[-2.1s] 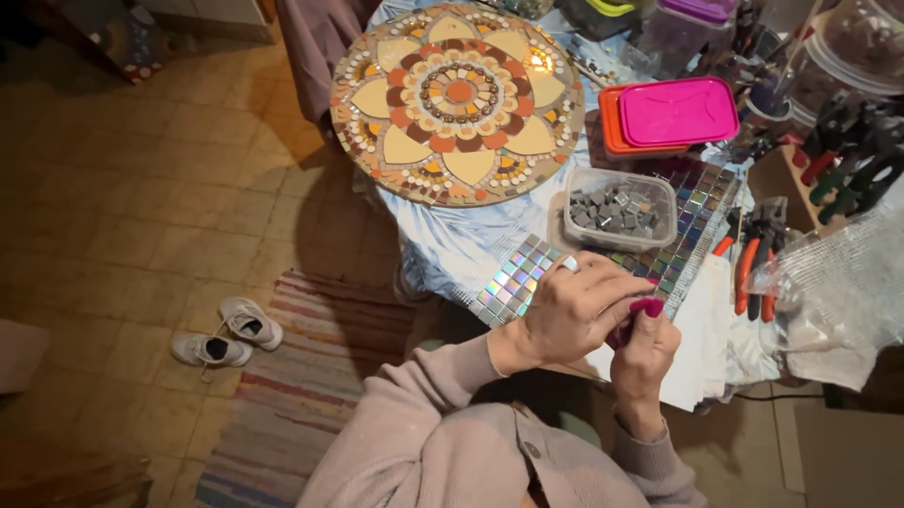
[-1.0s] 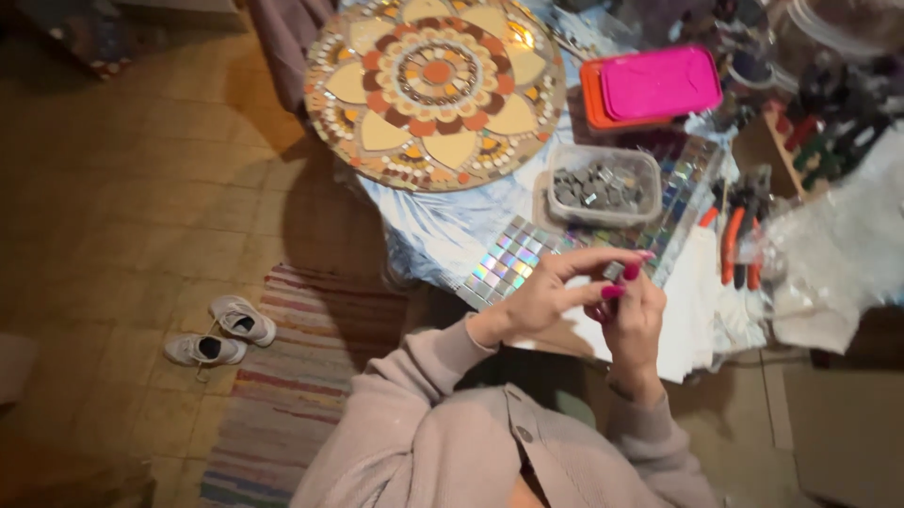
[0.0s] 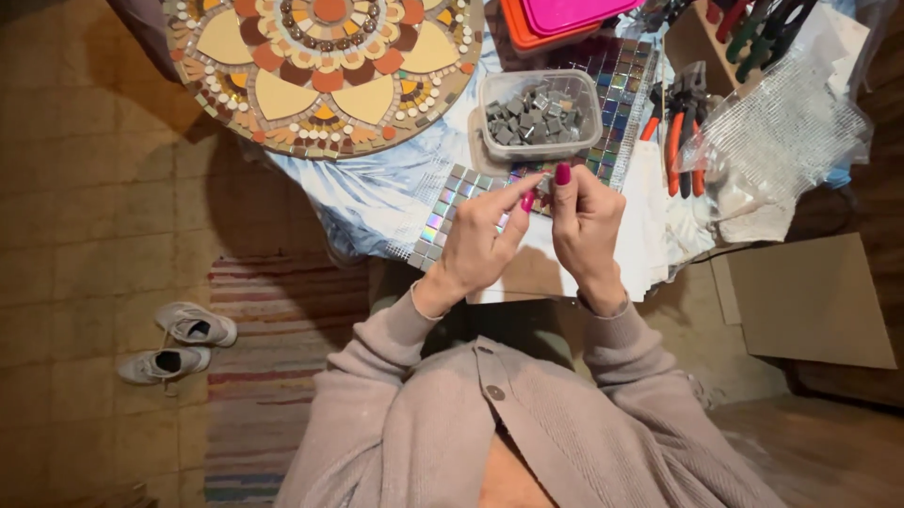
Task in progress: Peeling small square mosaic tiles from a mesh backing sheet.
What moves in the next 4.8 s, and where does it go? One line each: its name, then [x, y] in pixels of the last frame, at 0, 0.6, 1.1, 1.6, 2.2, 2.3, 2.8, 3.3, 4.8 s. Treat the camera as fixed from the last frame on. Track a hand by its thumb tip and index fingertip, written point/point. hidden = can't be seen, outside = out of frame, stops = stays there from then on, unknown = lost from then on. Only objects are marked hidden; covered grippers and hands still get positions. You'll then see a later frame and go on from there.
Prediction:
small gray square tile: [544, 185] [535, 193] [538, 203] [542, 205] [542, 226] [542, 225] [537, 221] [533, 229] [539, 235]
left hand: [525, 204]/[541, 176] [525, 205]/[532, 191] [531, 206]/[531, 210] [526, 207]/[528, 215] [508, 180]/[511, 179] [518, 194]/[519, 185] [534, 223]/[528, 219] [538, 226]/[520, 232] [537, 237]/[534, 231]
right hand: [563, 170]/[546, 203] [546, 186]/[538, 209] [547, 193]/[540, 218] [551, 196]/[545, 226] [544, 212]/[542, 246] [550, 209]/[545, 245] [545, 211]/[546, 248] [542, 215]/[535, 246] [543, 214]/[552, 268]

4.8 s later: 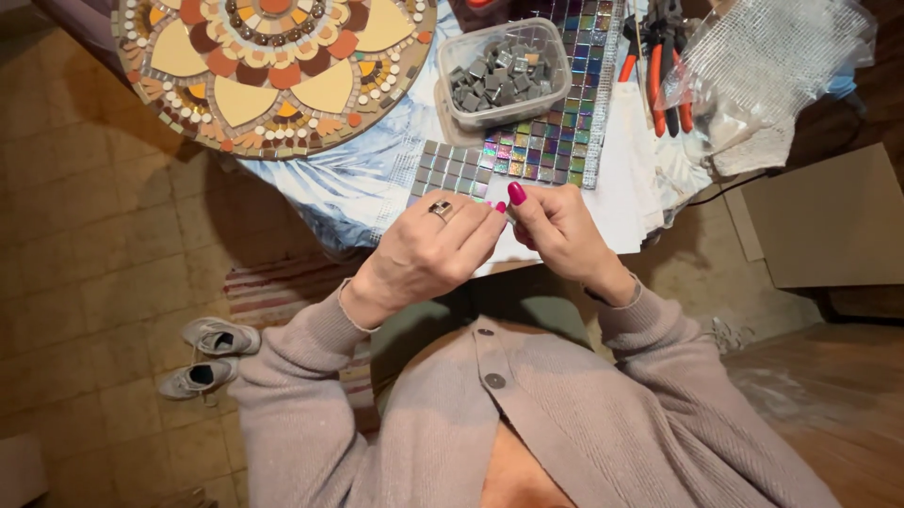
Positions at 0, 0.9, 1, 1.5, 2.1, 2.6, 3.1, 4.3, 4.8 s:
small gray square tile: [508, 214] [514, 221] [512, 219] [515, 217] [513, 221] [522, 219] [517, 224] [495, 227] hidden
left hand: [502, 220]/[500, 213] [477, 215]/[493, 196] [496, 219]/[506, 205] [508, 220]/[510, 210] [515, 228]/[500, 226] [495, 214]/[480, 221] [512, 228]/[511, 233] [482, 241]/[494, 204] [403, 234]/[397, 198]
right hand: [512, 191]/[531, 245] [521, 196]/[534, 249] [520, 196]/[533, 249] [519, 195]/[535, 246] [517, 199]/[537, 248] [525, 197]/[539, 252] [527, 209]/[524, 254] [494, 221]/[502, 185] [503, 114]/[501, 96]

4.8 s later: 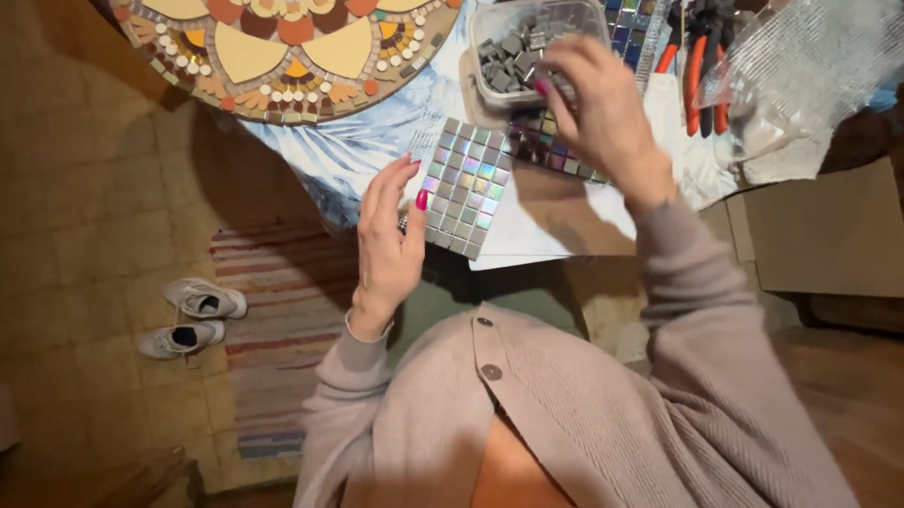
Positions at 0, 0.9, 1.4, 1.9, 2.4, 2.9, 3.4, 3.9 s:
gray iridescent tile sheet on mesh: [462, 188] [463, 194] [499, 234] [507, 249] [528, 282] [523, 290] [462, 285] [512, 255]
left hand: [422, 205]/[419, 166] [459, 173]/[450, 180] [491, 209]/[515, 191] [522, 244]/[503, 258] [535, 265]/[539, 268] [531, 260]/[526, 275] [452, 223]/[467, 241] [493, 226]/[509, 230]
right hand: [540, 81]/[541, 60] [515, 195]/[541, 150] [538, 217]/[555, 203] [515, 224]/[518, 199] [543, 222]/[540, 239] [542, 239]/[549, 223] [614, 184]/[597, 208] [604, 186]/[580, 183]

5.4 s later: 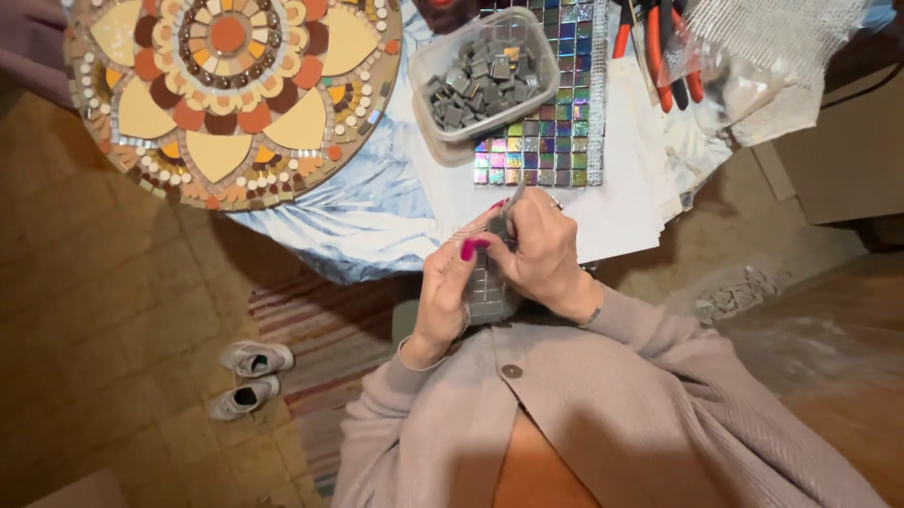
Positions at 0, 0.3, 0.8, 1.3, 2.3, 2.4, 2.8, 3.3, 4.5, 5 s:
gray iridescent tile sheet on mesh: [489, 282] [480, 275] [485, 228] [482, 234] [484, 231] [481, 226] [484, 226] [487, 246] [437, 285] [466, 252]
small strip of gray tiles: [513, 205] [511, 201] [512, 153] [504, 170] [506, 165] [503, 165] [508, 162] hidden hidden hidden
left hand: [474, 241]/[511, 233] [460, 226]/[495, 214] [463, 182]/[509, 188] [470, 192]/[502, 204] [475, 198]/[502, 196] [472, 196]/[499, 187] [463, 184]/[494, 180] [476, 188]/[501, 198] [420, 209]/[436, 234] [449, 199]/[475, 210]
right hand: [472, 242]/[511, 235] [483, 246]/[508, 241] [471, 237]/[509, 217] [490, 203]/[496, 192] [493, 204]/[508, 196] [500, 204]/[514, 193] [513, 196]/[524, 190] [487, 217]/[524, 176] [568, 142]/[595, 185] [523, 79]/[523, 22]

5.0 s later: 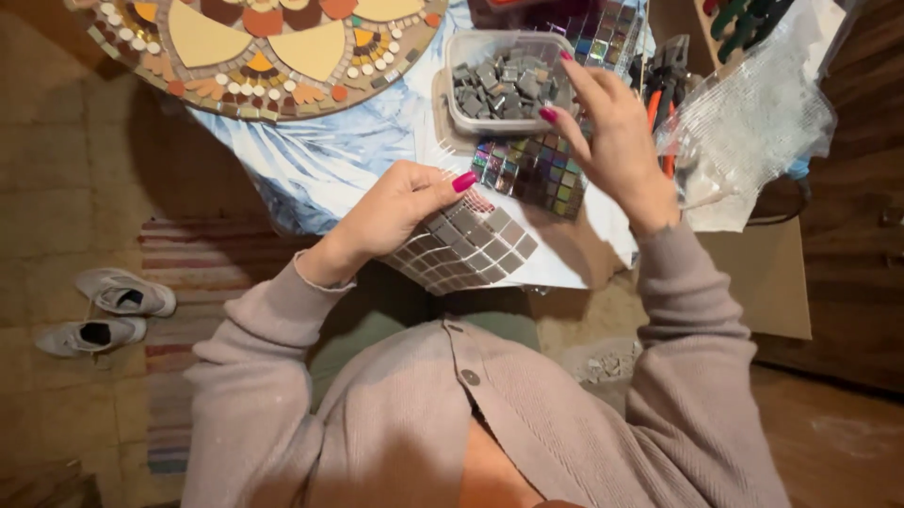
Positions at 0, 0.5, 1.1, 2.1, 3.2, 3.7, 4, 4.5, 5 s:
gray iridescent tile sheet on mesh: [463, 243] [475, 272] [454, 191] [449, 200] [450, 217] [424, 251] [400, 258] [422, 241] [439, 220]
small gray square tile: hidden hidden hidden hidden [498, 259] [495, 252] [533, 212] hidden hidden
left hand: [465, 187]/[480, 207] [326, 197]/[477, 171] [472, 261]/[466, 238] [454, 223]/[472, 222] [481, 229]/[467, 289] [439, 244]/[457, 233] [442, 266]/[445, 244] [467, 250]/[471, 250] [426, 272]/[454, 263]
right hand: [548, 108]/[563, 60] [543, 258]/[551, 241] [515, 222]/[524, 214] [486, 237]/[488, 259] [512, 244]/[493, 294] [502, 232]/[490, 285] [550, 201]/[510, 235] [533, 140]/[541, 109] [485, 218]/[482, 248]

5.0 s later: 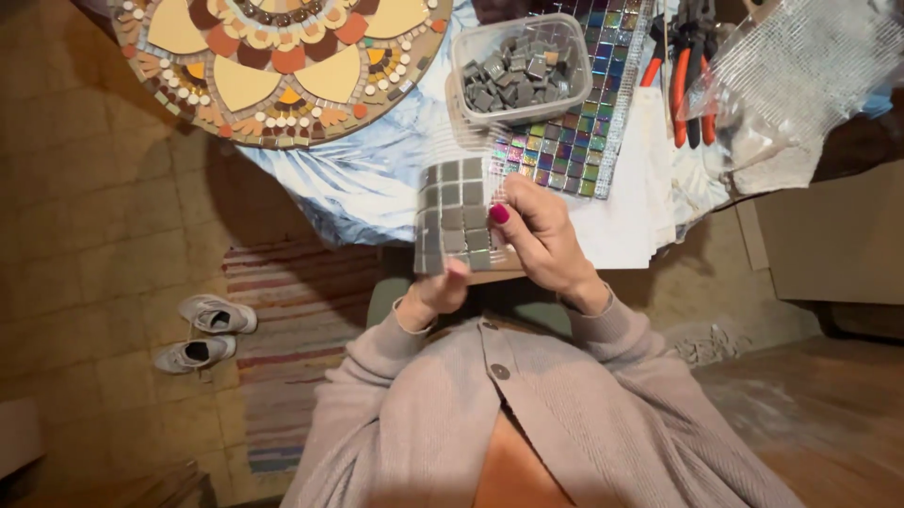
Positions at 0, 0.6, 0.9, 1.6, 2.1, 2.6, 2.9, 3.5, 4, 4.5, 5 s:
gray iridescent tile sheet on mesh: [456, 212] [439, 200] [430, 209] [442, 207] [445, 203] [433, 216] [454, 215] [412, 204] [445, 219] [449, 220] [406, 213]
small gray square tile: hidden hidden hidden hidden hidden hidden [496, 217] [521, 228] hidden hidden hidden
left hand: [454, 265]/[481, 253] [475, 232]/[445, 205] [479, 229]/[459, 208] [491, 243]/[473, 208] [473, 229]/[447, 193] [470, 230]/[461, 211] [451, 188]/[465, 228] [451, 230]/[428, 196] [475, 256]/[459, 228] [447, 235]/[472, 230] [432, 224]/[439, 211]
right hand: [493, 207]/[495, 237] [477, 254]/[520, 261] [467, 230]/[492, 244] [473, 246]/[488, 266] [501, 214]/[494, 259] [506, 215]/[505, 248] [501, 233]/[512, 234] [531, 209]/[509, 195] [471, 237]/[491, 245] [500, 222]/[496, 274] [500, 228]/[499, 276]

